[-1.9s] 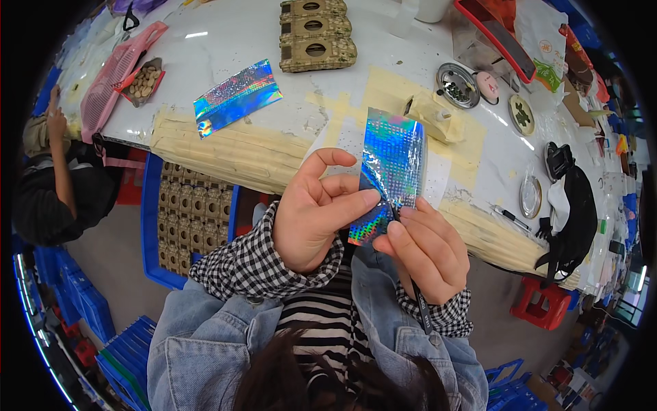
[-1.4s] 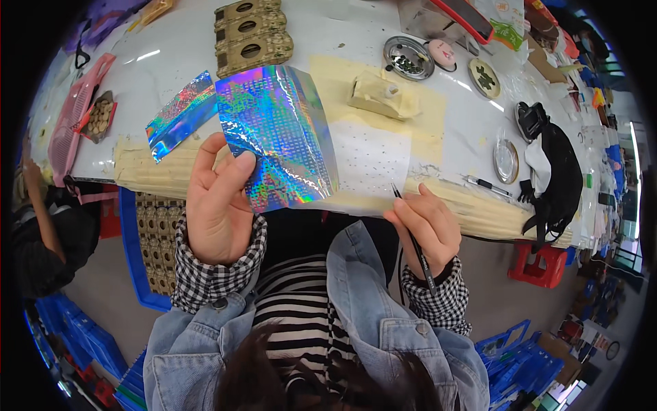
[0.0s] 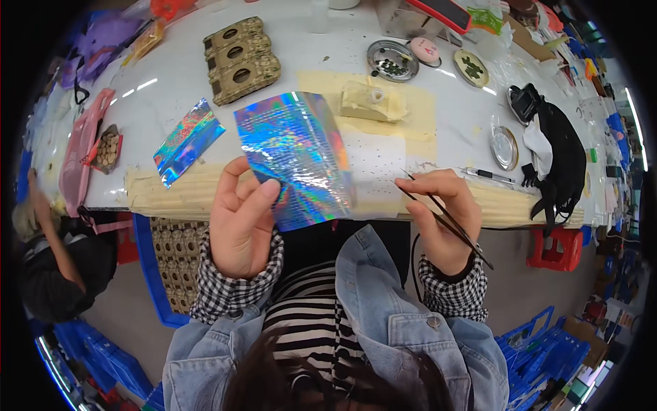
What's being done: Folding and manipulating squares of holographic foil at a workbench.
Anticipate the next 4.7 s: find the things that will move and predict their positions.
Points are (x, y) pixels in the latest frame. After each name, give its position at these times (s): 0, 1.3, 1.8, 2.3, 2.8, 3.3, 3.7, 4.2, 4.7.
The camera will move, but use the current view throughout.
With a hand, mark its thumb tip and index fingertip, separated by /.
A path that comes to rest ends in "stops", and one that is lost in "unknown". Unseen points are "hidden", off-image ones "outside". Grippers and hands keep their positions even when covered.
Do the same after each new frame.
large holographic foil sheet: (295, 159) (328, 165) (327, 167) (331, 164) (326, 164) (245, 143) (237, 145) (218, 139) (219, 139)
black tweezers: (448, 222) (379, 249) (370, 254) (363, 264) (379, 257) (390, 234) (390, 235) (401, 215) (401, 219)
left hand: (267, 185)/(254, 152) (311, 201)/(292, 161) (311, 197)/(296, 163) (311, 196)/(297, 164) (301, 190)/(287, 160) (214, 168)/(204, 145) (204, 173)/(198, 148) (188, 161)/(167, 150) (120, 137)/(115, 138)
right hand: (398, 208)/(411, 183) (331, 236)/(339, 204) (328, 232)/(336, 206) (325, 232)/(328, 211) (336, 233)/(340, 209) (364, 209)/(364, 188) (360, 217)/(363, 189) (368, 208)/(381, 190) (369, 210)/(379, 191)

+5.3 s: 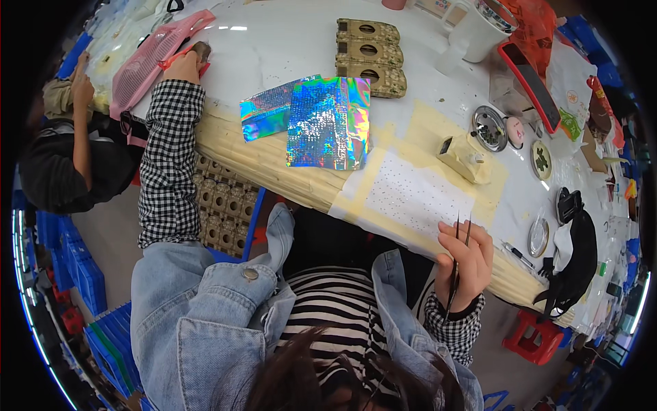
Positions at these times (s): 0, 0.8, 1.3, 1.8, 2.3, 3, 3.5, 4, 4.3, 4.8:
black tweezers: (456, 267) (445, 244) (433, 263) (432, 270) (445, 263) (452, 268) (461, 267) (474, 261) (492, 297) (451, 372)
pistachio nut: hidden (411, 212) (407, 228) (403, 242) (412, 234) (417, 227) (412, 266) (422, 255) (400, 211) (397, 219)
left hand: (197, 61)/(193, 59) (392, 205)/(413, 202) (396, 239)/(408, 231) (396, 240)/(405, 237) (398, 233)/(410, 231) (401, 216)/(424, 221) (404, 261)/(414, 266) (404, 243)/(424, 255) (385, 197)/(413, 212) (383, 211)/(407, 215)
right hand: (432, 251)/(444, 236) (409, 225)/(428, 202) (409, 242)/(416, 218) (409, 251)/(410, 227) (414, 238)/(418, 225) (417, 244)/(432, 232) (414, 274)/(435, 269) (433, 257)/(458, 254) (454, 351)/(481, 335) (445, 406)/(462, 400)

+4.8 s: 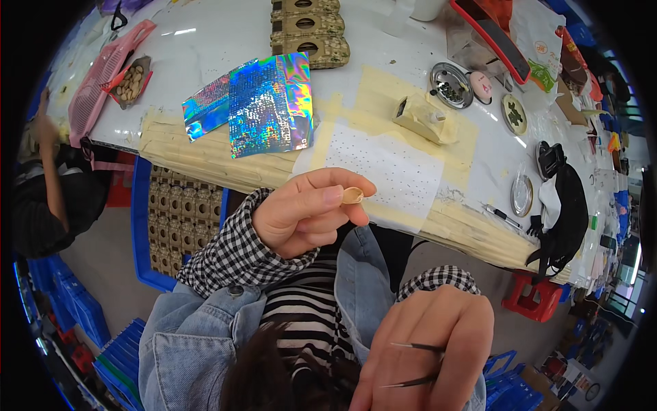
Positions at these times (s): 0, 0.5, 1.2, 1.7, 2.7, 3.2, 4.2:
black tweezers: (431, 366) (471, 267) (445, 263) (441, 263) (404, 257) (404, 240) (419, 232)
pistachio nut: (352, 195) hidden hidden hidden (310, 197) (310, 199) (312, 203)
pistachio nut: hidden hidden hidden hidden (360, 216) (363, 192) (364, 204)
left hand: (333, 188)/(365, 189) (235, 124)/(239, 164) (133, 93)/(128, 89) (128, 90)/(123, 90) (343, 209)/(353, 212) (353, 195)/(370, 191) (354, 218)/(365, 194)
right hand: (430, 403)/(446, 400) (444, 331)/(461, 291) (416, 305)/(423, 274) (419, 302)/(417, 272) (362, 225)/(376, 239) (365, 213)/(382, 214) (373, 206)/(392, 210)

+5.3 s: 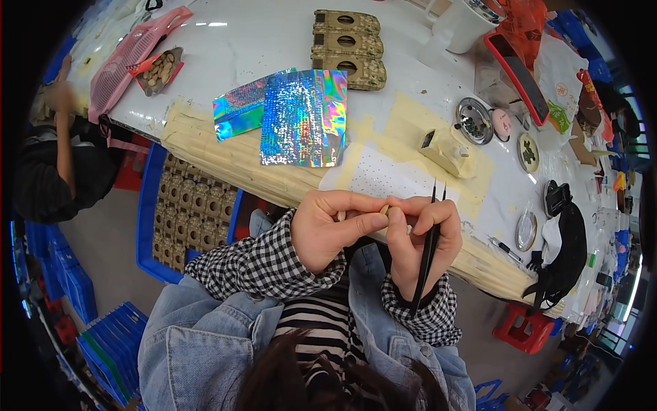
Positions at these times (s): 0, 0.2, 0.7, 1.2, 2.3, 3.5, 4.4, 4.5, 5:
black tweezers: (428, 250) (428, 250) (422, 257) (419, 259) (397, 268) (444, 342) (443, 346) (447, 339) (460, 294)
pistachio nut: (342, 216) (344, 215) hidden hidden hidden (307, 271) hidden hidden hidden
pistachio nut: (386, 211) (388, 208) hidden hidden (378, 204) (328, 268) hidden hidden hidden
left hand: (380, 221)/(391, 208) (379, 218)/(390, 205) (378, 211)/(393, 210) (379, 217)/(392, 215) (366, 185)/(388, 205) (338, 244)/(336, 269) (299, 115)/(301, 119) (305, 108)/(306, 111) (311, 116)/(308, 114)
right hand: (393, 212)/(417, 226) (394, 213)/(418, 224) (391, 223)/(408, 238) (394, 234)/(406, 240) (370, 241)/(387, 248) outside/(450, 385) (430, 369)/(444, 347) (434, 358)/(446, 339) (450, 316)/(456, 303)

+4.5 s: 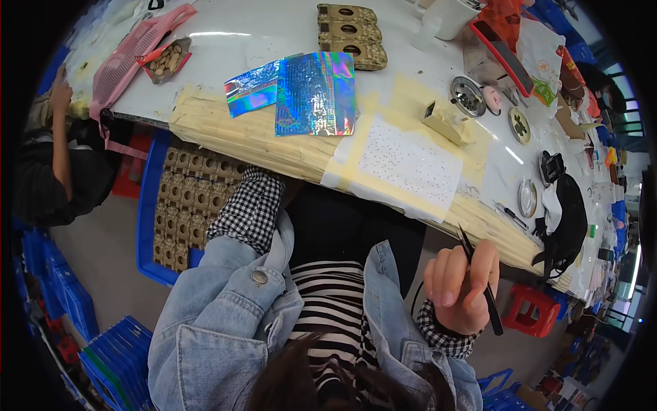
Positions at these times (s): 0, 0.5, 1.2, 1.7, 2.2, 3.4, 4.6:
large holographic foil sheet: (315, 95) (315, 95) (315, 95) (315, 95) (305, 98) (294, 101) (373, 129)
black tweezers: (481, 281) (484, 236) (494, 226) (402, 171) (368, 149) (352, 146) (452, 188)
left hand: (304, 102)/(305, 105) (310, 109)/(306, 109) (283, 251)/(285, 243) (269, 157)/(263, 167) (304, 205)/(302, 207) (265, 134)/(251, 123) (342, 139)/(364, 123)
right hand: (474, 300)/(479, 284) (481, 254)/(481, 248) (534, 253)/(485, 235) (367, 161)/(391, 151) (341, 131)/(357, 121) (324, 119)/(343, 111) (416, 161)/(443, 161)

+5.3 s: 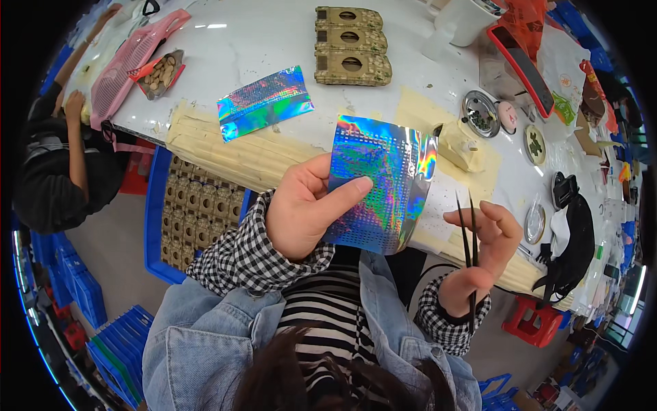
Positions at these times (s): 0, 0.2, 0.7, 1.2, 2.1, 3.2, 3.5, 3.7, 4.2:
large holographic foil sheet: (379, 185) (384, 188) (386, 196) (381, 196) (377, 197) (381, 199) (376, 200) stops
black tweezers: (470, 261) (439, 266) (423, 269) (424, 270) (431, 264) (423, 268) (424, 269) (422, 269) (412, 273)
left hand: (365, 185)/(379, 167) (373, 191)/(384, 169) (380, 203)/(390, 176) (379, 204)/(388, 172) (378, 201)/(379, 161) (379, 198)/(373, 155) (376, 200)/(368, 159) stops
right hand: (484, 284)/(485, 203) (403, 243)/(437, 216) (391, 241)/(407, 220) (392, 235)/(407, 215) (393, 241)/(412, 213) (395, 236)/(404, 214) (392, 235)/(404, 211) (389, 235)/(403, 212) (384, 240)/(397, 218)

